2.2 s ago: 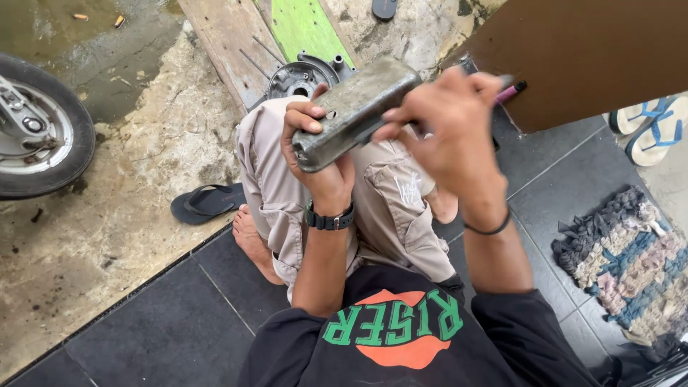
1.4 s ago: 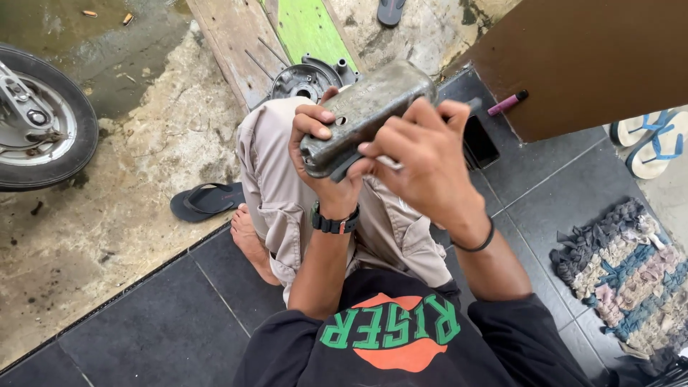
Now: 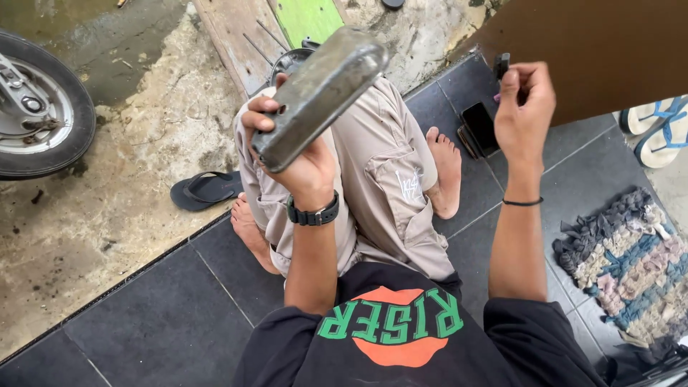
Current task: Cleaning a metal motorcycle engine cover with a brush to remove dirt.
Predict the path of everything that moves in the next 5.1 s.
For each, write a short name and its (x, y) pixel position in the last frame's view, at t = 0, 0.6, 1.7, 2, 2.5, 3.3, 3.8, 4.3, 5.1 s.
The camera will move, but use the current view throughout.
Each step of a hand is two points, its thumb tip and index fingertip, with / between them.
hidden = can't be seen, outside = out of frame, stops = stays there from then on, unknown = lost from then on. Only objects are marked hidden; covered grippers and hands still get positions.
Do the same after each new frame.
gray metal engine cover: (320, 97) (329, 92) (358, 94) (355, 94) (356, 95) (348, 99) (350, 106) (345, 113) (344, 115)
black cleaning brush: (507, 75) (466, 123) (387, 135) (400, 121) (391, 124) (430, 89) (440, 90) (420, 112) (420, 116)
left hand: (265, 124)/(268, 127) (277, 121)/(271, 122) (350, 170)/(310, 127) (343, 138)/(302, 130) (340, 142)/(302, 128) (297, 122)/(300, 128) (302, 126)/(303, 132) (300, 131)/(304, 144) (304, 135)/(307, 146)
right hand: (507, 71)/(506, 76) (458, 132)/(481, 114) (346, 139)/(368, 134) (353, 125)/(385, 119) (347, 130)/(370, 126) (379, 89)/(410, 91) (392, 85)/(423, 92) (374, 108)/(398, 115) (381, 114)/(398, 119)

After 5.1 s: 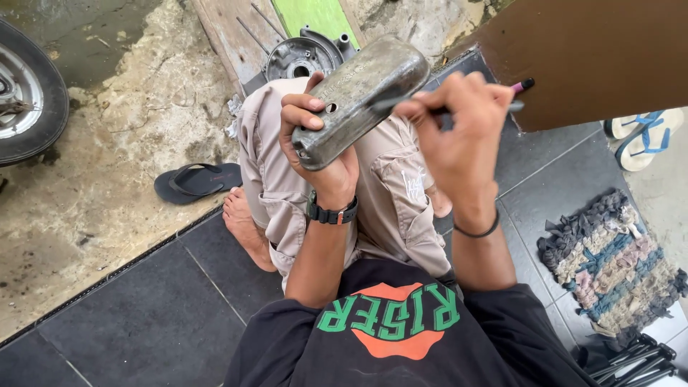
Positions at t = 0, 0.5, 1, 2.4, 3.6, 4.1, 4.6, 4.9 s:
gray metal engine cover: (360, 101) (356, 104) (366, 103) (323, 92) (403, 86) (385, 120) (346, 120) (347, 116)
black cleaning brush: (435, 105) (432, 109) (438, 114) (456, 54) (498, 71) (422, 99) (401, 132) (391, 184)
left hand: (318, 120)/(319, 132) (308, 125)/(314, 137) (319, 123)/(324, 137) (264, 124)/(268, 130) (374, 124)/(346, 83) (322, 88)/(380, 68) (291, 96)/(336, 90) (292, 97)/(331, 76)
right hand: (395, 103)/(414, 108) (383, 108)/(414, 112) (392, 106)/(419, 112) (458, 64)/(452, 77) (452, 72)/(498, 24) (417, 120)/(415, 50) (399, 150)/(397, 116) (411, 208)/(397, 180)

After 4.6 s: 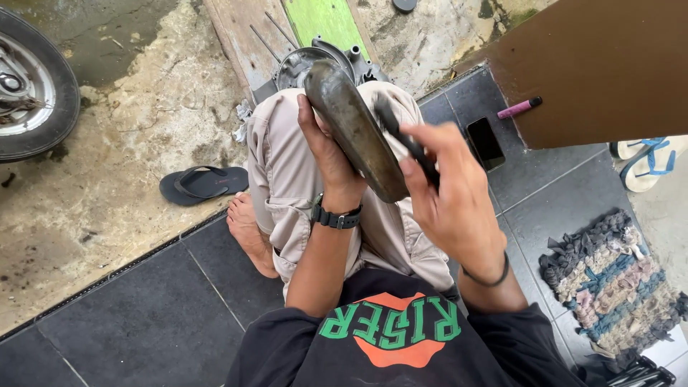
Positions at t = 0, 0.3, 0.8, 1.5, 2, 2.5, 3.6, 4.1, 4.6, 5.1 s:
gray metal engine cover: (355, 129) (356, 125) (363, 109) (372, 66) (349, 71) (343, 72) (350, 65) (330, 57) (328, 58) (327, 63)
black cleaning brush: (411, 144) (398, 194) (415, 109) (403, 119) (428, 120) (422, 111) (429, 127) (414, 107) (386, 102) (355, 117)
left hand: (302, 104)/(346, 99) (303, 105)/(342, 85) (312, 88)/(344, 95) (352, 176)/(355, 124) (272, 130)/(300, 91) (259, 122)/(310, 82) (273, 110)/(300, 95) (260, 111)/(287, 94) (260, 113)/(281, 97) (262, 118)/(282, 102)
right hand: (407, 161)/(407, 128) (417, 219)/(405, 191) (401, 125)/(400, 110) (397, 108)/(389, 108) (429, 102)/(412, 84) (422, 87)/(409, 90) (417, 141)/(399, 132) (419, 131)/(420, 105) (399, 123)/(390, 106) (374, 144)/(371, 127)

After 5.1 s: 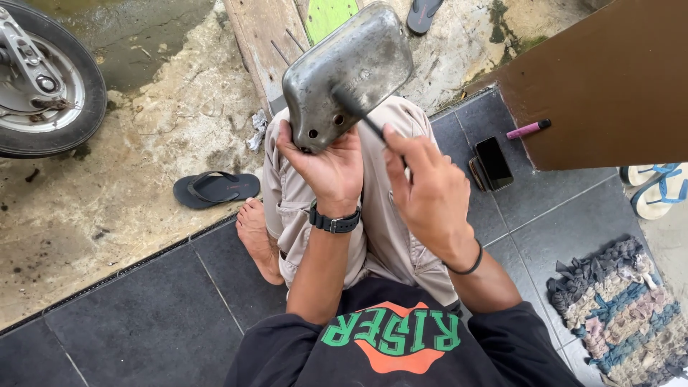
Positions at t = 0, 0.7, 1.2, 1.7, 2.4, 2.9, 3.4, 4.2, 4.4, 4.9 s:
gray metal engine cover: (346, 75) (354, 82) (358, 83) (353, 83) (351, 78) (351, 78) (370, 88) (367, 88) stops
black cleaning brush: (371, 125) (368, 134) (405, 111) (396, 122) (423, 110) (414, 120) (397, 148) (414, 143) (445, 124) (400, 141)
left hand: (281, 122)/(301, 109) (289, 128)/(307, 113) (291, 121)/(312, 107) (285, 126)/(305, 111) (283, 122)/(303, 112) (283, 123)/(304, 113) (299, 124)/(320, 114) stops
right hand: (387, 151)/(385, 135) (386, 156)/(383, 142) (412, 132)/(408, 119) (409, 142)/(405, 128) (435, 133)/(429, 122) (430, 144)/(425, 133) (407, 169)/(410, 157) (420, 162)/(416, 160) (451, 145)/(451, 134) (415, 162)/(412, 150)

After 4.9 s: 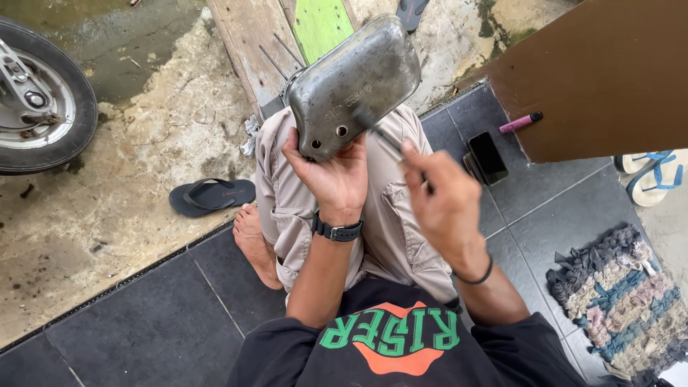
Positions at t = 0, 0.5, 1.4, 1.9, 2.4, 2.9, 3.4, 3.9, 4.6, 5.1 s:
black cleaning brush: (389, 142) (382, 153) (377, 157) (397, 138) (367, 164) (420, 121) (373, 162) (427, 125) (399, 139) (392, 143)
right hand: (405, 163)/(401, 150) (393, 171)/(393, 159) (392, 174)/(390, 162) (410, 158)/(408, 145) (379, 180)/(378, 169) (428, 140)/(429, 129) (384, 175)/(385, 167) (433, 144)/(434, 132) (410, 159)/(407, 153) (407, 165)/(403, 153)

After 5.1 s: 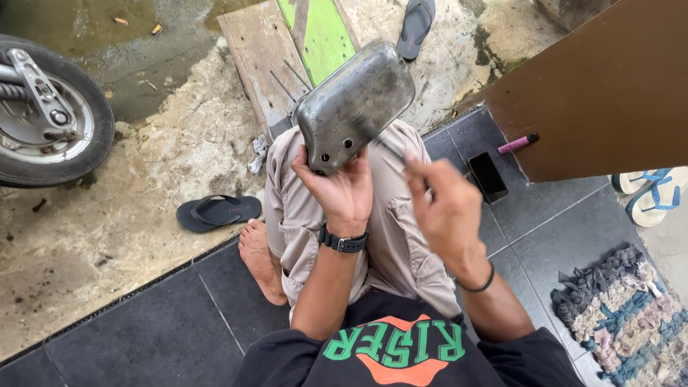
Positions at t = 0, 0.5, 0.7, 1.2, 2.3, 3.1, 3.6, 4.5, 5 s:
black cleaning brush: (393, 153) (389, 148) (407, 136) (381, 158) (373, 161) (374, 154) (412, 125) (378, 151) (404, 125)
right hand: (408, 173)/(404, 162) (399, 170)/(398, 160) (416, 158)/(415, 146) (391, 176)/(392, 166) (383, 178)/(385, 166) (385, 173)/(385, 159) (418, 141)/(419, 129) (390, 169)/(392, 158) (414, 147)/(412, 133)

